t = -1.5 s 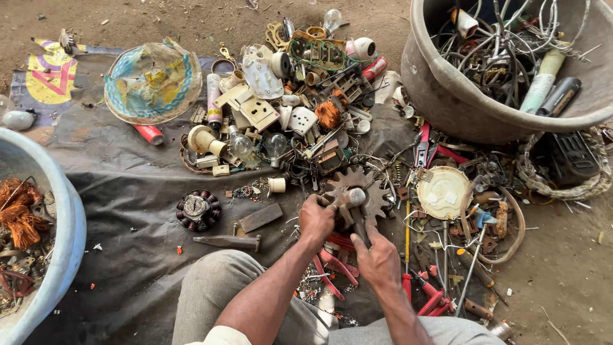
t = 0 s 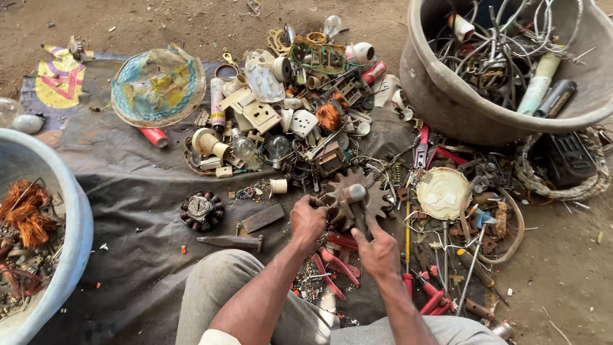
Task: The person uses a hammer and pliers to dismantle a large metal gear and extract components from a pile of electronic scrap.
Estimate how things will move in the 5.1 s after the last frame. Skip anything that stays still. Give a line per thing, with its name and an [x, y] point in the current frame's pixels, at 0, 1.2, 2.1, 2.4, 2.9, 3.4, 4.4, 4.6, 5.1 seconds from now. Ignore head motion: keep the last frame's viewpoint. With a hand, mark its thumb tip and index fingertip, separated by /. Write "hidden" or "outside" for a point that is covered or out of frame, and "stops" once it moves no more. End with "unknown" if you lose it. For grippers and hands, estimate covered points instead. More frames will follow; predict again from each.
metal hammer: [357, 208] [348, 209] [359, 202] [354, 205] [363, 202] [365, 201] [376, 207] [375, 208] [367, 205]
thin dark metal pliers: [320, 203] [317, 204] [314, 204] [314, 204] [311, 205] [312, 205] [330, 192] [336, 192] [341, 187]
left hand: [322, 211]/[321, 207] [319, 214]/[321, 210] [314, 217]/[314, 212] [314, 216]/[313, 212] [310, 218]/[311, 213] [310, 219]/[310, 214] [329, 196]/[321, 197] [322, 202]/[318, 203] [330, 201]/[325, 203]
right hand: [358, 232]/[367, 215] [352, 233]/[362, 210] [358, 227]/[369, 209] [358, 227]/[368, 211] [359, 227]/[365, 213] [362, 226]/[369, 213] [371, 222]/[371, 213] [370, 223]/[372, 212] [360, 224]/[367, 210]

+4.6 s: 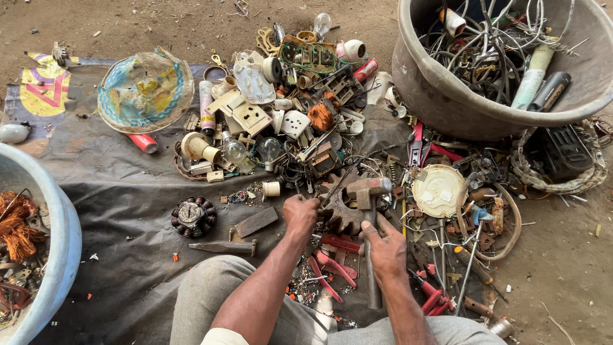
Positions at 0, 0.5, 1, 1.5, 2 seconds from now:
left hand: [316, 204]/[313, 205] [325, 203]/[319, 205] [333, 212]/[327, 212] [330, 219]/[324, 214] [328, 219]/[324, 221]

